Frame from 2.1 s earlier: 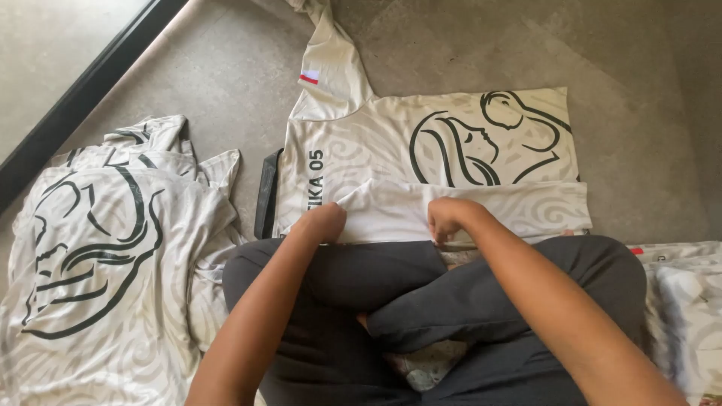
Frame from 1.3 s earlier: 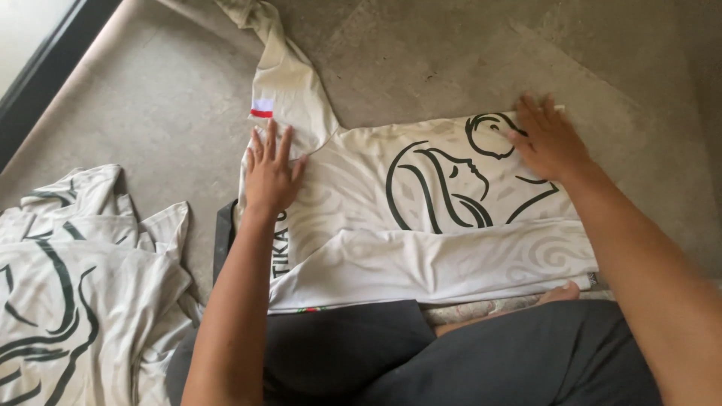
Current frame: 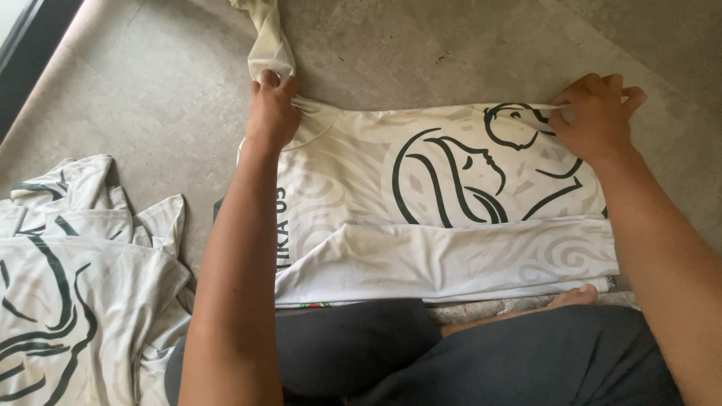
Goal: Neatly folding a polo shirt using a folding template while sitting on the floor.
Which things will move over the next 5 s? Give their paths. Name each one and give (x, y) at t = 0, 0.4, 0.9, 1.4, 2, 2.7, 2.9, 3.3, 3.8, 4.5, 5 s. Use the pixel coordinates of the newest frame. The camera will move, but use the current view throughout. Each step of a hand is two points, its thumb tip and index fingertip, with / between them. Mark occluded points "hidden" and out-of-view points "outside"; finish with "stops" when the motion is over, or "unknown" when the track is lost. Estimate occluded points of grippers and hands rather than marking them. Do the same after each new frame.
white long-sleeved polo shirt with dark collar and red-white flag patch: (426, 209) (431, 217) (424, 229) (421, 229) (414, 238) (425, 229) (425, 230) (424, 219) (412, 204) (407, 199) (401, 201)
left hand: (277, 110)/(293, 88) (282, 144)/(278, 132) (308, 249)/(304, 213) (297, 225)/(302, 220) (340, 294)/(348, 259) (260, 190)/(262, 173) (255, 207)/(256, 200) (251, 191)/(245, 189) (218, 184)/(238, 163) (231, 167)/(236, 155) (224, 173)/(220, 157)
right hand: (556, 113)/(556, 108) (568, 155)/(569, 147) (563, 211)/(562, 205) (542, 222)/(555, 206) (379, 253)/(373, 240) (552, 171)/(548, 148) (580, 177)/(578, 154) (578, 157)/(594, 151) (479, 158)/(479, 133) (268, 194)/(268, 163) (267, 217)/(269, 210)

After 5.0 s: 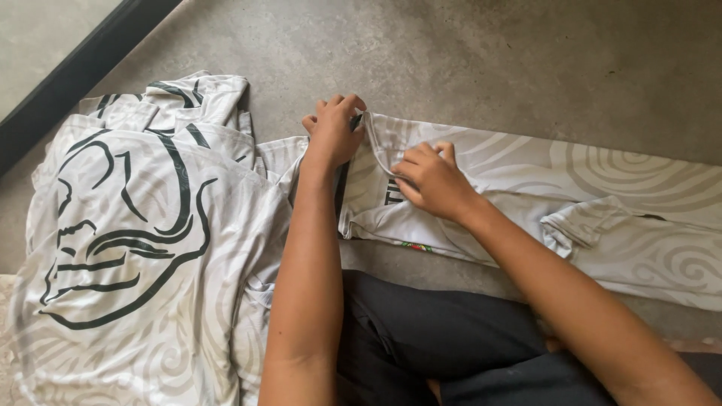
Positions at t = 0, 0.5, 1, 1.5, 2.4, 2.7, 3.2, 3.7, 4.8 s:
white long-sleeved polo shirt with dark collar and red-white flag patch: (530, 205) (529, 204) (519, 208) (521, 204) (527, 208) (521, 206) (528, 209) (530, 209) (539, 217)
left hand: (359, 130)/(362, 113) (378, 123)/(376, 121) (367, 136)/(368, 126) (485, 191)/(474, 181) (496, 190)/(492, 187) (517, 269)/(553, 239) (545, 244)/(523, 226) (506, 190)/(511, 186) (415, 160)/(388, 122)
right hand: (396, 185)/(400, 178) (500, 190)/(493, 166) (712, 208)/outside outside/(718, 209) outside (721, 234)/(717, 231) (697, 231)/(691, 227) (696, 227)/(700, 223) (602, 215)/(612, 232)

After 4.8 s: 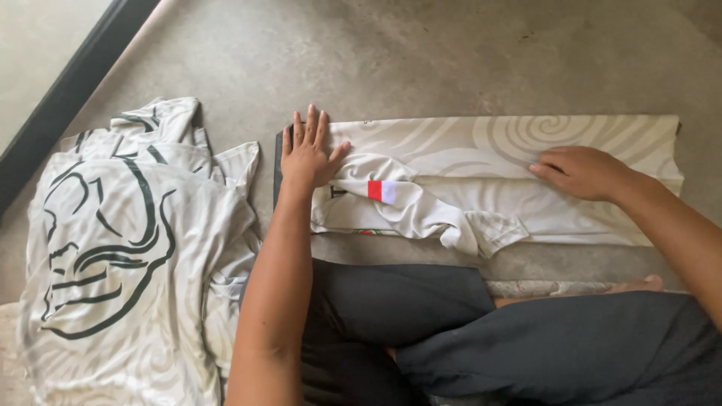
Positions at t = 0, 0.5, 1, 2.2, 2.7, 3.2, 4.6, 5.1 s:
left hand: (349, 143)/(322, 113) (347, 139)/(321, 106) (368, 146)/(344, 109) (368, 148)/(345, 112) (366, 150)/(341, 112) (367, 150)/(341, 111) (340, 152)/(334, 131) (322, 160)/(310, 136)
right hand: (533, 169)/(548, 185) (493, 156)/(521, 167) (368, 154)/(354, 133) (622, 150)/(632, 109) (398, 167)/(387, 125) (352, 172)/(342, 132) (602, 163)/(615, 121) (470, 186)/(472, 152)

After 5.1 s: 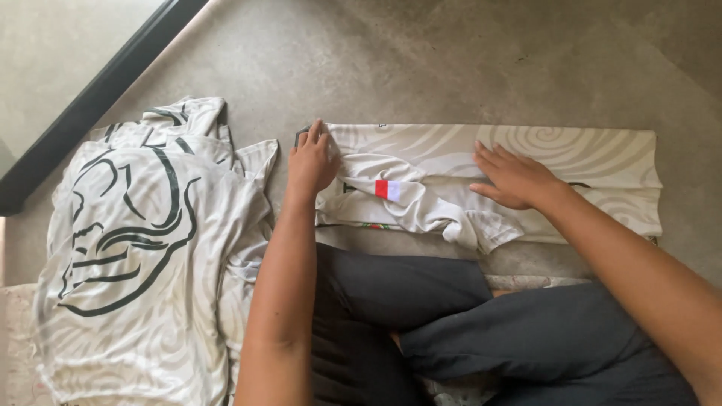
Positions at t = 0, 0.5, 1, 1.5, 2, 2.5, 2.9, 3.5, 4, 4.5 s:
left hand: (337, 160)/(327, 139) (406, 196)/(404, 171) (404, 203)/(398, 194) (402, 199)/(403, 192) (407, 185)/(406, 182) (405, 179)/(404, 176) (395, 177)/(394, 171) (388, 175)/(390, 169) (385, 184)/(387, 170) (344, 180)/(344, 158)
right hand: (473, 188)/(475, 158) (486, 220)/(485, 206) (538, 221)/(540, 211) (528, 224)/(537, 189) (534, 218)/(538, 210) (560, 188)/(566, 199) (539, 193)/(566, 203) (555, 223)/(561, 205) (532, 204)/(535, 200) (557, 199)/(572, 200)

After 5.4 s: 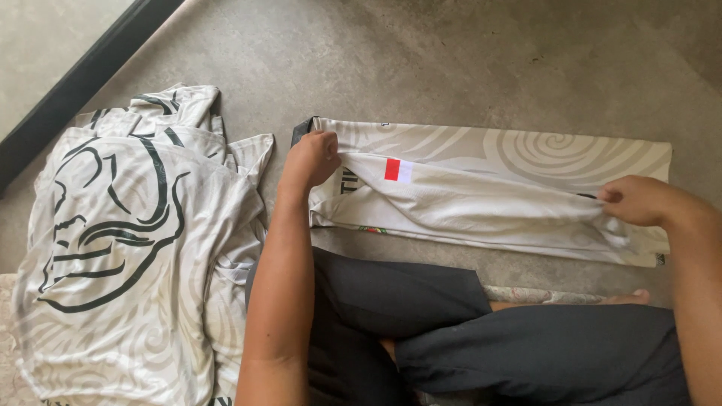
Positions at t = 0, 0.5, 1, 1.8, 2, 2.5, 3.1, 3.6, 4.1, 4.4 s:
left hand: (330, 159)/(329, 157) (337, 143)/(338, 146) (337, 150)/(337, 142) (336, 132)/(339, 129) (342, 129)/(339, 127) (334, 126)/(338, 125) (334, 123)/(335, 123) (332, 125)/(333, 126) (336, 137)/(335, 123) (326, 139)/(326, 125)
right hand: (605, 207)/(612, 216) (623, 188)/(615, 191) (641, 177)/(652, 173) (671, 164)/(658, 163) (664, 165)/(648, 166) (673, 166)/(650, 159) (667, 163)/(653, 149) (670, 157)/(657, 158) (517, 172)/(518, 137) (501, 182)/(508, 149)

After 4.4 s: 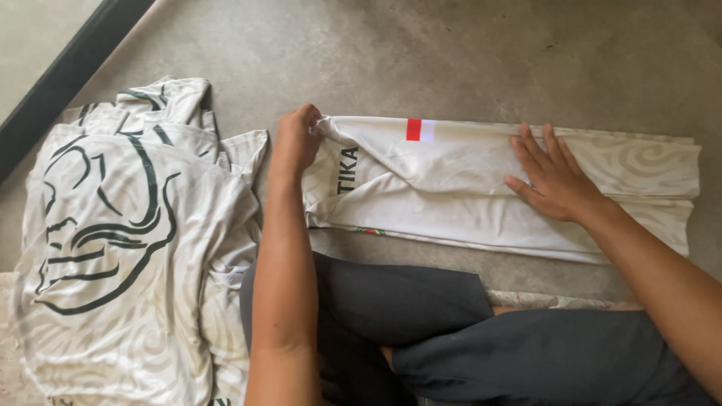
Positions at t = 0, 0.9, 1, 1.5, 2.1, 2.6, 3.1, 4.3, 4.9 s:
left hand: (320, 132)/(320, 117) (413, 157)/(393, 118) (412, 163)/(394, 119) (414, 165)/(394, 121) (414, 160)/(400, 115) (411, 159)/(395, 114) (413, 163)/(395, 117) (413, 156)/(390, 109) (397, 135)/(391, 109)
right hand: (505, 181)/(513, 143) (423, 176)/(429, 137) (400, 176)/(404, 134) (550, 176)/(554, 139) (565, 181)/(577, 134) (626, 175)/(655, 130) (440, 167)/(442, 122) (625, 170)/(651, 125) (614, 140)/(637, 95)

